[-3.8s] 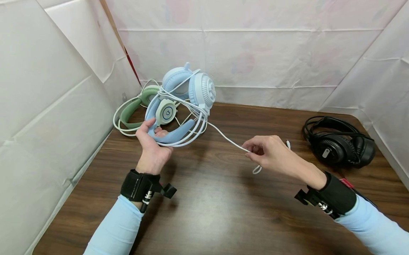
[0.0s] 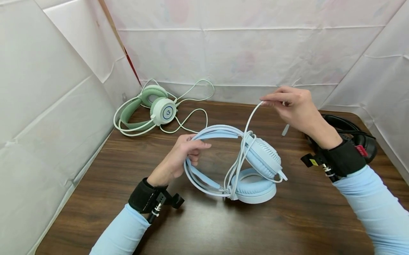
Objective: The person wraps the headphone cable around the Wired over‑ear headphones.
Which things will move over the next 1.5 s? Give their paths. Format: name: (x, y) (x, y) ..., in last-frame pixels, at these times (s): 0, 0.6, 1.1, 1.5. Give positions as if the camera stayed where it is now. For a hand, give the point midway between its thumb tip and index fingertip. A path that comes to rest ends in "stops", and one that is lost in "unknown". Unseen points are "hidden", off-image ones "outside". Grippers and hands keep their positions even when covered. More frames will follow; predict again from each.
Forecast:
light blue headphones: (236, 164) (239, 168) (235, 159) (224, 137)
left hand: (196, 148) (192, 148) (187, 142) (179, 134)
right hand: (261, 100) (272, 100) (277, 108) (279, 115)

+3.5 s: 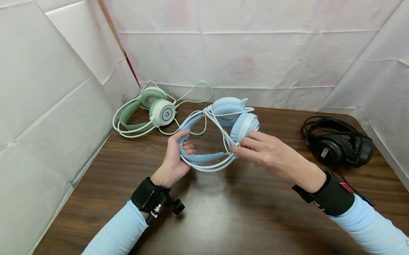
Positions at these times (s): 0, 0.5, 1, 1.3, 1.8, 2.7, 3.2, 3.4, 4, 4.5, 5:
light blue headphones: (219, 135) (224, 139) (232, 145) (235, 148) (254, 138) (283, 121) stops
mint green headphones: (145, 112) (145, 112) (145, 112) (145, 112) (145, 112) (145, 112) (145, 112) (145, 112) (147, 117) (161, 109) (214, 128)
left hand: (181, 137) (185, 141) (194, 141) (198, 140) (206, 142) (192, 144) (149, 123) (143, 127) (142, 137) (141, 109) (183, 120)
right hand: (233, 151) (230, 157) (236, 159) (244, 166) (259, 154) (263, 140) (262, 148) (261, 150) (257, 152) (246, 145) (240, 123)

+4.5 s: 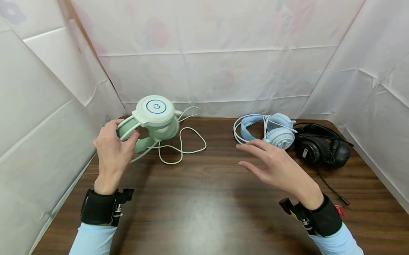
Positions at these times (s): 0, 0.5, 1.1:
mint green headphones: (147, 127) (200, 144) (221, 147)
left hand: (126, 128) (170, 137) (189, 146)
right hand: (233, 156) (225, 136) (244, 128)

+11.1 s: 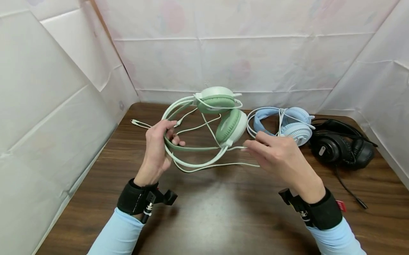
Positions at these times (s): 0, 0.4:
mint green headphones: (204, 127) (208, 136)
left hand: (166, 126) (176, 129)
right hand: (240, 149) (243, 157)

